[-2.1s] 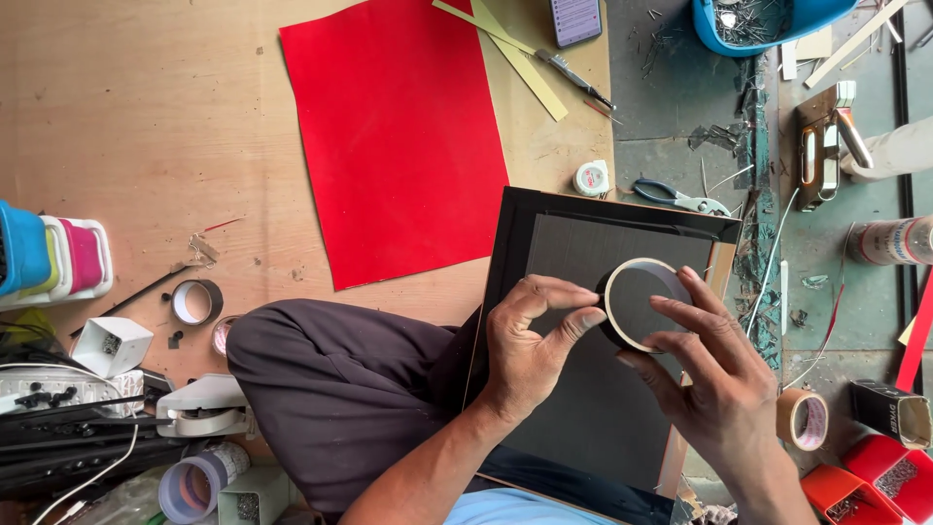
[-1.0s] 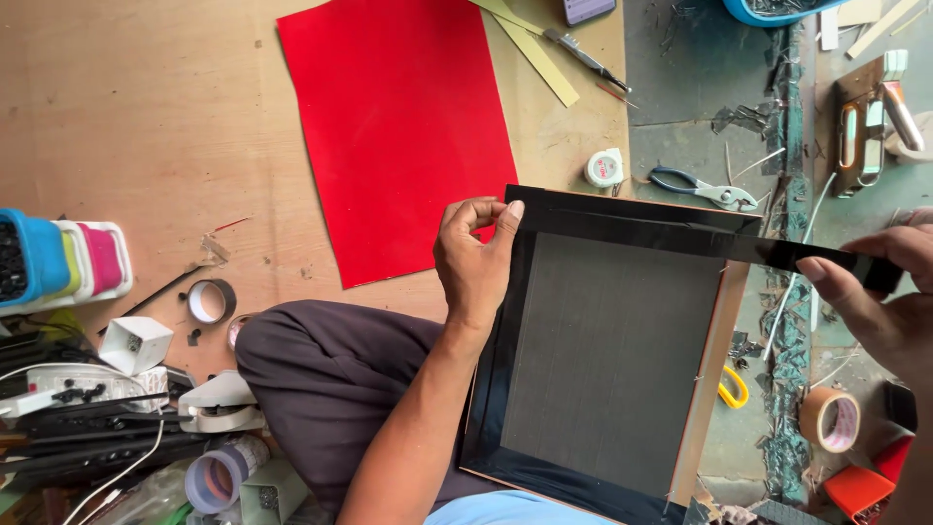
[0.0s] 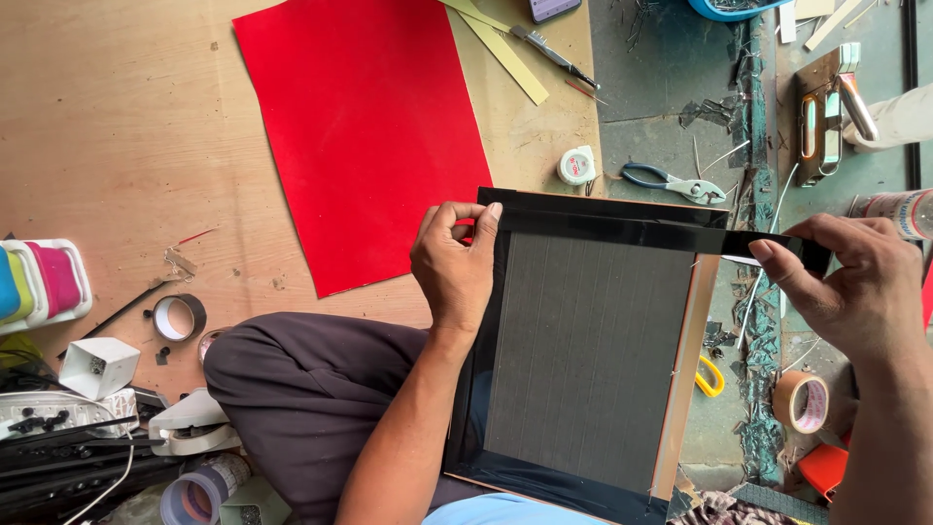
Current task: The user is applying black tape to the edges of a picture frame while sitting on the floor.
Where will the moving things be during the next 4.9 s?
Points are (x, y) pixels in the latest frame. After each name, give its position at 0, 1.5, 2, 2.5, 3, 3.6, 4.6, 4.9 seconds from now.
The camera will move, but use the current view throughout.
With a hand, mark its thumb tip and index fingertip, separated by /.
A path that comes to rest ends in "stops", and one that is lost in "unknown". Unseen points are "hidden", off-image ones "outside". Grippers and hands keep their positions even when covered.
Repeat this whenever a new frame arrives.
black tape roll: (799, 255) hidden hidden hidden hidden hidden (790, 214) (794, 213)
yellow-handled scissors: (709, 373) (709, 373) (709, 373) (709, 373) (718, 370) (706, 385) (704, 347) (701, 356)
left hand: (497, 206)/(485, 221) (488, 221)/(473, 201) (476, 207)/(472, 200) (462, 195)/(474, 214) (636, 157)/(625, 150) (734, 230)/(718, 227) (753, 226)/(772, 220) (752, 226)/(772, 219)
right hand: (757, 248)/(790, 255) (583, 151)/(607, 106) (713, 146)/(752, 105) (705, 367)/(712, 348) (688, 405)/(709, 370) (699, 418)/(703, 407) (698, 425)/(700, 400) (695, 428)/(700, 403)

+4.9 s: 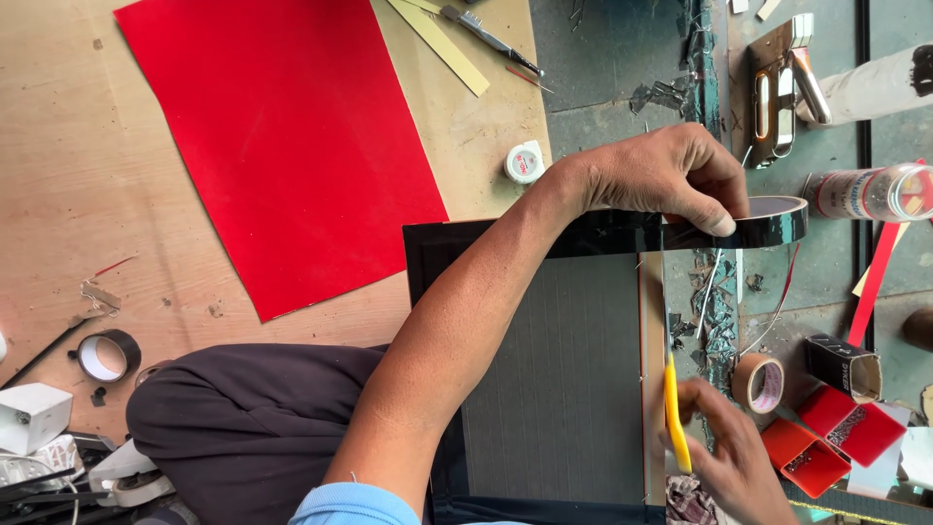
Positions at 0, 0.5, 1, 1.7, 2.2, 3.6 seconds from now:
black picture frame: (542, 373) (542, 373) (542, 373) (541, 371) (576, 344) (555, 473)
black tape roll: (764, 222) (781, 176) (699, 78) (678, 66) (527, 113) (550, 456)
yellow-handled scissors: (671, 370) (676, 353) (679, 340) (630, 284) stops
left hand: (721, 237)/(741, 226) (749, 195)/(753, 187) (702, 106)/(694, 103) (674, 102)/(699, 64) (558, 146)/(527, 158) outside/(481, 408)
right hand: (666, 437)/(671, 407) (672, 398)/(673, 385) (677, 342)/(694, 306) (663, 395)/(670, 353) (758, 382)/(744, 378) (541, 491)/(574, 473)

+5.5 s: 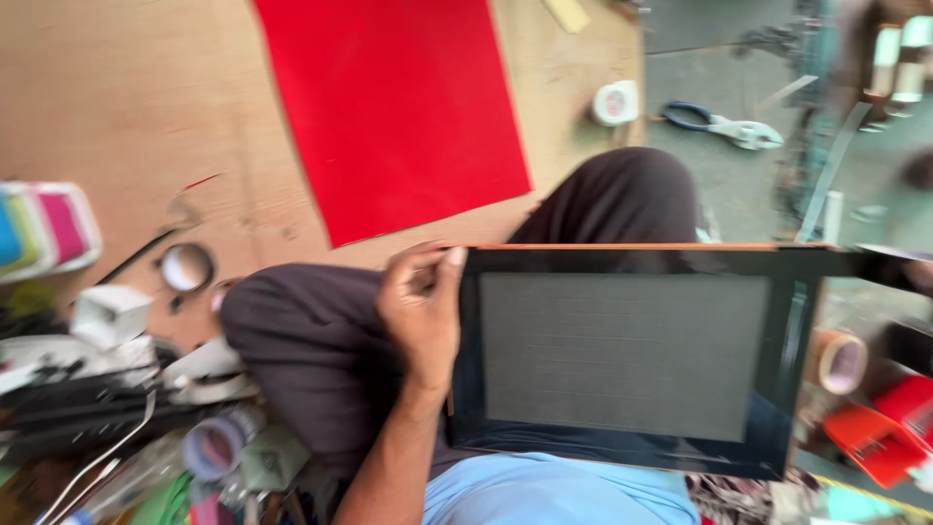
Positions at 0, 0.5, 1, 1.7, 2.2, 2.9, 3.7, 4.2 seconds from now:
black picture frame: (630, 359) (626, 355) (619, 350) (616, 350) (621, 357) (619, 364) (614, 363) (615, 377)
black tape roll: hidden (903, 269) (911, 271) (914, 267) (876, 265) (757, 255) stops
left hand: (457, 255)/(447, 257) (454, 256)/(447, 262) (454, 256)/(446, 262) (452, 256)/(444, 262) (452, 257)/(440, 260) (437, 255)/(447, 243) (432, 257)/(450, 256) (368, 267)/(444, 260)

